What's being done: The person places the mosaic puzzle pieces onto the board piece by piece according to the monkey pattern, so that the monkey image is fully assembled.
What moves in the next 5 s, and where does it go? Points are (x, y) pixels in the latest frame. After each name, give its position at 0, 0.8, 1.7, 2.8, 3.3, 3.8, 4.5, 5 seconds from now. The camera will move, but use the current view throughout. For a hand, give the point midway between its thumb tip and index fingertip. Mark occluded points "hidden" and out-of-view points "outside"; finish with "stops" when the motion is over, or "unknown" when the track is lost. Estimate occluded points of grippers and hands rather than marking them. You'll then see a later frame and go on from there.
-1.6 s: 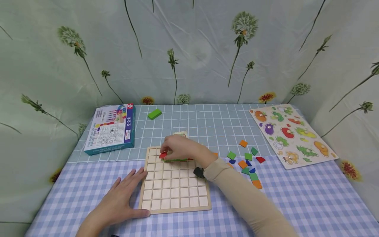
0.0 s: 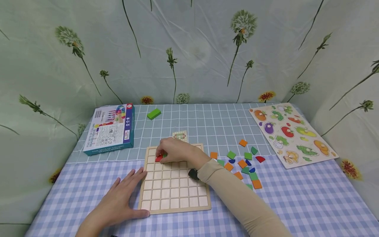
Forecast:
orange square tile: (214, 155) (214, 155) (214, 155) (214, 155) (213, 154) (214, 153) (208, 149) (193, 151)
right hand: (156, 162) (179, 145) (208, 149) (210, 155) (211, 155) (211, 155) (207, 151) (191, 153)

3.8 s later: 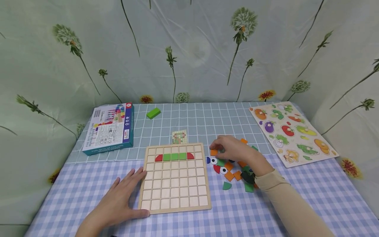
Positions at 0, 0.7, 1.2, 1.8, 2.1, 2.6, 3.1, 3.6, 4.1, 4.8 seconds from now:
orange square tile: (214, 152) (208, 148) (193, 150) (171, 158) (163, 165) (159, 166) stops
right hand: (211, 154) (207, 150) (191, 153) (169, 161) (161, 166) (157, 167) (156, 168) (156, 167) (155, 168) (176, 163)

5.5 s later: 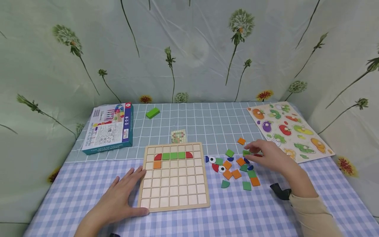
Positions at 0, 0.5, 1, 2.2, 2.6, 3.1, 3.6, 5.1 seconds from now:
red quarter-circle tile: (215, 167) (215, 167) (215, 167) (212, 170) (211, 170) (212, 169) (194, 166) (156, 171)
right hand: (243, 156) (227, 167) (214, 171) (211, 173) (212, 173) (211, 173) (193, 169) (155, 175)

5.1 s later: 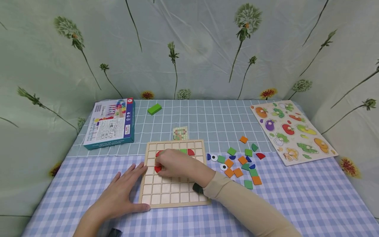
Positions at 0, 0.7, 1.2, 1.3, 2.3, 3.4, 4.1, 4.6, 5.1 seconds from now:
bright green square tile: (232, 151) (232, 151) (232, 151) (232, 151) (232, 151) (232, 150) (232, 150) (227, 148) (193, 156)
right hand: (157, 172) (156, 172) (157, 173) (157, 173) (180, 161) (230, 151) (229, 152) (225, 151) (191, 159)

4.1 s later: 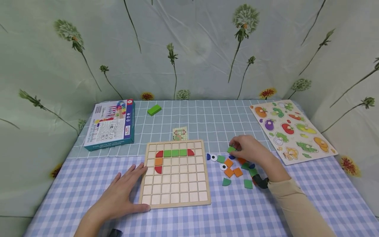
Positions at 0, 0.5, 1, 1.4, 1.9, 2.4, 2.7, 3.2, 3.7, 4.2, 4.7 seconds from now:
bright green square tile: (231, 149) (227, 148) (192, 156) (174, 165) (168, 169) stops
right hand: (228, 151) (224, 151) (190, 159) (172, 168) (167, 172) (166, 172) (165, 172) (164, 170) (182, 162) (212, 156) (220, 160)

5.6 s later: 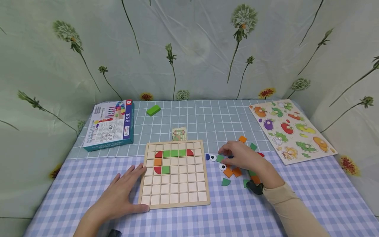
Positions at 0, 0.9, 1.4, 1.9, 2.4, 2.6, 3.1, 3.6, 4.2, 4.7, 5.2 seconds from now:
teal green square tile: (220, 158) (220, 157) (216, 156) (198, 159) (186, 164) (184, 166) stops
right hand: (219, 159) (219, 158) (214, 158) (196, 161) (184, 166) (182, 167) (180, 171) (180, 171) (191, 165) (232, 155) (255, 158)

